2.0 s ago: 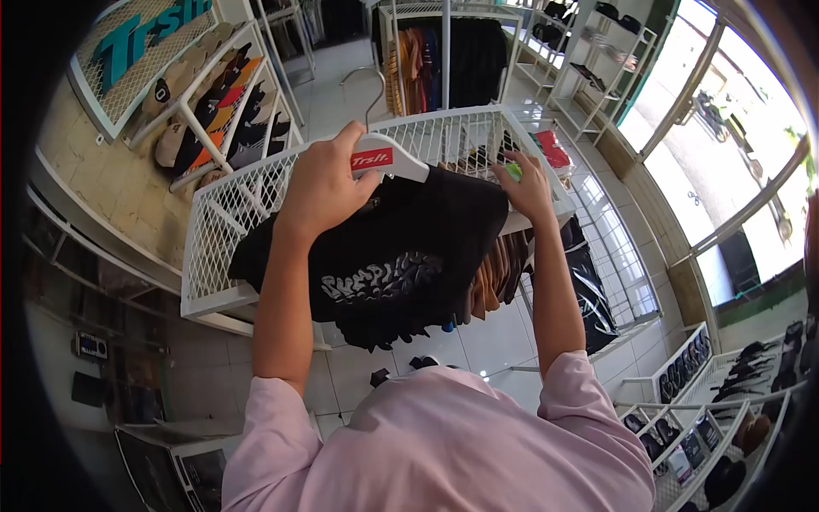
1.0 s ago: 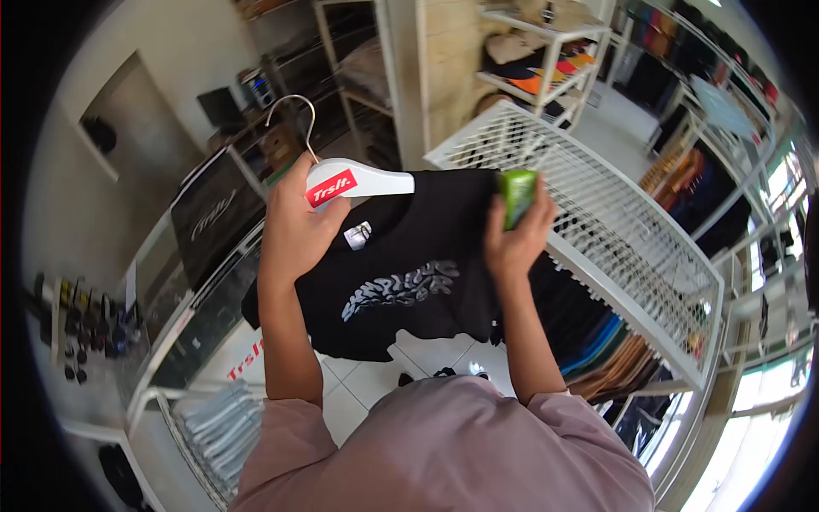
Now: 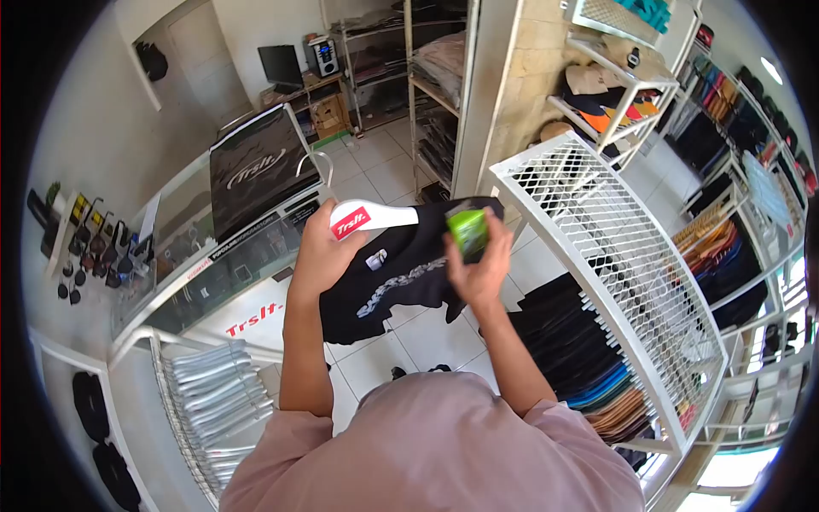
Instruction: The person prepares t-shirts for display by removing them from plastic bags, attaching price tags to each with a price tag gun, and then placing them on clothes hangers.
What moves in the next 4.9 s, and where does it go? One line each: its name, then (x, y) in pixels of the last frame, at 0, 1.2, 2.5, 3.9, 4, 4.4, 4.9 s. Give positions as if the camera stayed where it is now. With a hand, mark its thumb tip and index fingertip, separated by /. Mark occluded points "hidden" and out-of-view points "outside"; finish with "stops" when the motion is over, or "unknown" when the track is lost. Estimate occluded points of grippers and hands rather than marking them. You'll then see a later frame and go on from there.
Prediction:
black printed t-shirt on white hanger: (394, 266) (421, 289) (421, 265) (443, 316) (433, 312) (425, 316) (407, 283)
green lint brush: (468, 232) (512, 244) (522, 225) (507, 265) (481, 289) (449, 287) (484, 216)
left hand: (364, 233)/(354, 218) (389, 275)/(382, 257) (393, 295)/(423, 276) (431, 311)/(435, 288) (432, 288)/(428, 262) (443, 248)/(411, 222) (344, 244)/(353, 257)
right hand: (450, 236)/(489, 210) (496, 248)/(522, 220) (509, 232)/(528, 207) (504, 275)/(511, 244) (474, 309)/(476, 265) (427, 313)/(452, 269) (469, 223)/(502, 203)

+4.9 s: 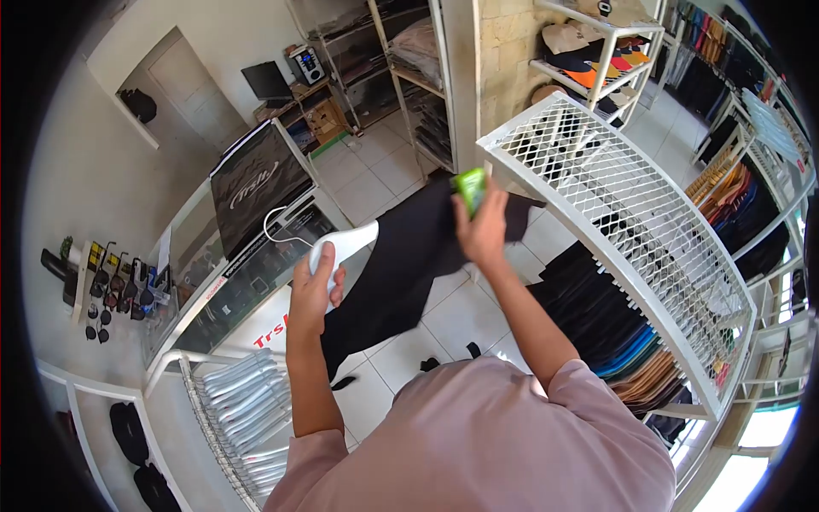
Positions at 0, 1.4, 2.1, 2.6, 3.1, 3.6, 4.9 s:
black printed t-shirt on white hanger: (397, 269) (407, 294) (392, 283) (353, 286) (360, 285) (402, 283) (505, 284)
green lint brush: (470, 191) (448, 233) (458, 206) (409, 229) (406, 238) (481, 213) (636, 222)
left hand: (328, 241)/(342, 252) (360, 256)/(367, 265) (353, 299)/(367, 269) (344, 303)/(357, 279) (348, 300)/(361, 279) (380, 302)/(402, 282) (535, 251)/(537, 230)
right hand: (455, 200)/(486, 175) (436, 247)/(460, 206) (445, 226)/(464, 177) (399, 258)/(397, 213) (402, 258)/(402, 218) (479, 234)/(491, 200) (485, 297)/(498, 295)

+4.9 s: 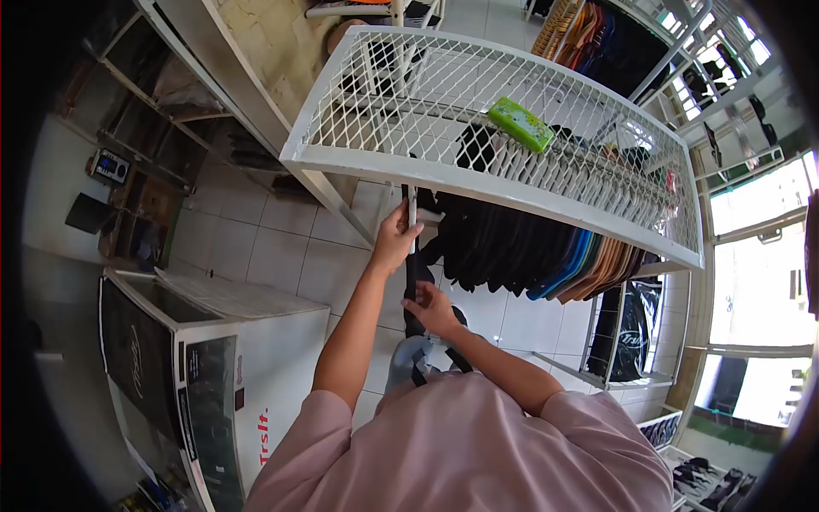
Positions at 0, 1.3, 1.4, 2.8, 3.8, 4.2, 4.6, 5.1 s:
black printed t-shirt on white hanger: (412, 275) (455, 234) (457, 234) hidden hidden hidden hidden hidden
green lint brush: (520, 124) (520, 124) (520, 124) (692, 219) stops
black Trslt plastic bag: (636, 329) (636, 329) (636, 329) (636, 329) (629, 328) (642, 330) (722, 323) (716, 320)
left hand: (422, 224)/(409, 197) (479, 224)/(478, 213) (483, 224)/(481, 211) (661, 245)/(656, 239) (624, 352)/(626, 343) (634, 343)/(630, 334) (683, 314)/(671, 315) (727, 317)/(729, 295)
right hand: (403, 301)/(413, 286) (485, 239)/(500, 221) (488, 239)/(501, 221) (698, 230)/(710, 229) (648, 340)/(655, 341) (662, 337)/(662, 339) (725, 353)/(729, 345) (728, 377)/(730, 361)

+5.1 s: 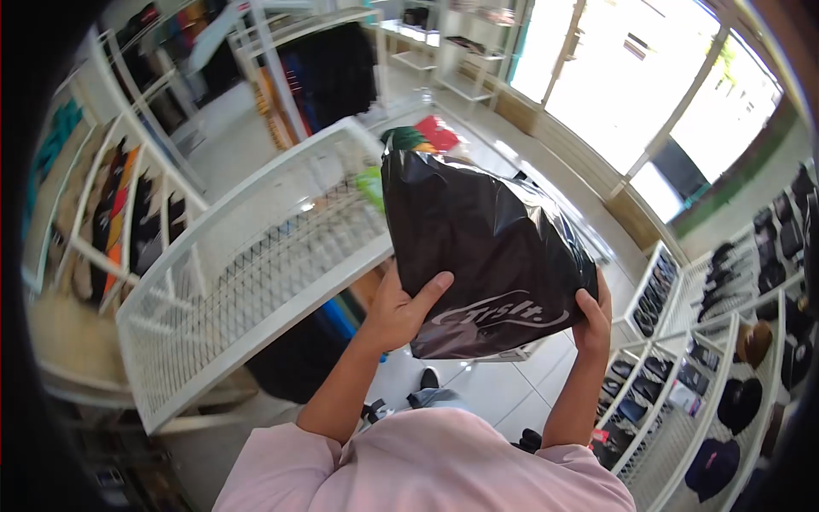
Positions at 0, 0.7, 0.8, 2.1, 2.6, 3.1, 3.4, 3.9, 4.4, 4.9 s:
black Trslt plastic bag: (486, 256) (205, 309) (203, 310) (193, 313) (193, 314) (190, 321) (172, 350) (178, 374) (181, 360) (197, 355)
black t-shirt with tree print: hidden hidden hidden hidden (251, 249) (263, 238) (249, 261) (231, 261) stops
left hand: (447, 274)/(437, 240) (158, 297)/(134, 279) (157, 317)/(142, 302) (152, 372)/(151, 375) (150, 375)/(152, 378) (139, 380)/(145, 382) (125, 406)/(130, 407) (153, 449)/(157, 450) (206, 447)/(212, 445) (216, 440)/(217, 431)
right hand: (579, 291)/(577, 257) (227, 297)/(232, 266) (232, 296)/(233, 268) (227, 282)/(230, 267) (224, 276)/(223, 263) (259, 210)/(270, 190) (272, 209)/(275, 184) (202, 415)/(185, 386) (165, 282)/(169, 265) (205, 309)/(218, 281)

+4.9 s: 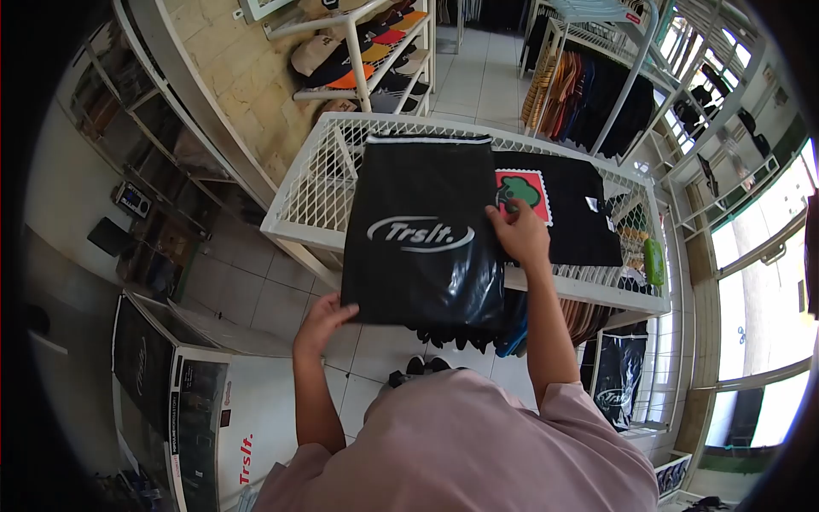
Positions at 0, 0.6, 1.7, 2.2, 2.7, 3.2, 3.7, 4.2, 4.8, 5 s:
black Trslt plastic bag: (422, 230) (399, 261) (148, 350) (160, 355) (143, 365) (149, 364) (149, 364) (149, 364) hidden hidden
black t-shirt with tree print: (553, 209) (553, 209) (553, 209) (553, 209) (553, 209) (553, 209) (553, 209) (553, 209) (553, 209) (536, 214)
left hand: (353, 306)/(356, 297) (337, 253)/(347, 258) (106, 383)/(115, 383) (128, 391)/(128, 394) (144, 403)/(135, 396) (141, 408)/(134, 404) (156, 427)/(147, 423) (223, 345)/(217, 334) (484, 193)/(485, 183) (479, 163)/(479, 147)
right hand: (490, 213)/(513, 203) (444, 217)/(455, 214) (116, 310)/(122, 299) (131, 318)/(136, 305) (140, 398)/(131, 381) (153, 347)/(153, 327) (156, 348)/(154, 335) (301, 296)/(302, 280) (503, 276)/(514, 258) (499, 283)/(514, 260)

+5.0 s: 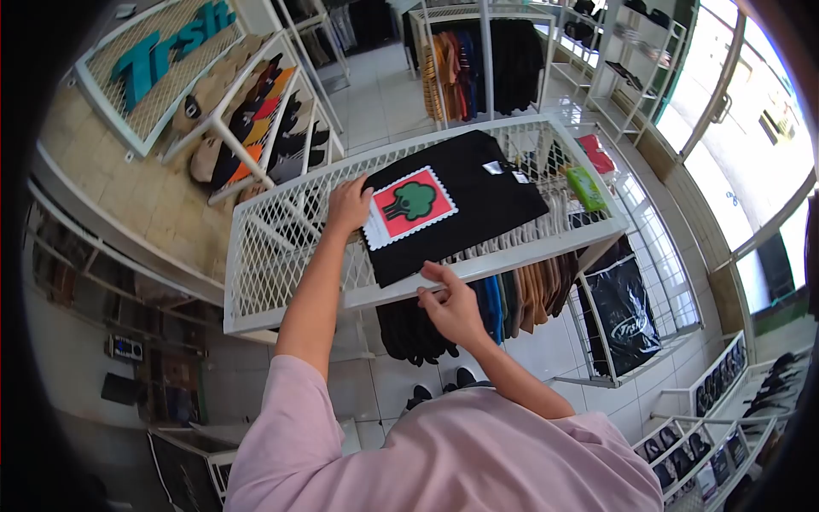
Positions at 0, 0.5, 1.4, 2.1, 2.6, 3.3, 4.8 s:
black t-shirt with tree print: (448, 205) (400, 229) (382, 244) (364, 184) (359, 201) (360, 182) (378, 248)
left hand: (370, 188)/(365, 174) (338, 276)/(325, 260) (341, 197)/(341, 195) (311, 128)/(322, 137) (348, 288)/(327, 243) (338, 219)/(330, 225) (354, 337)/(348, 314)
right hand: (423, 291)/(429, 263) (441, 271)/(457, 243) (430, 180)/(445, 177) (409, 99)/(413, 105) (441, 254)/(451, 205) (437, 185)/(454, 186) (462, 298)/(481, 265)

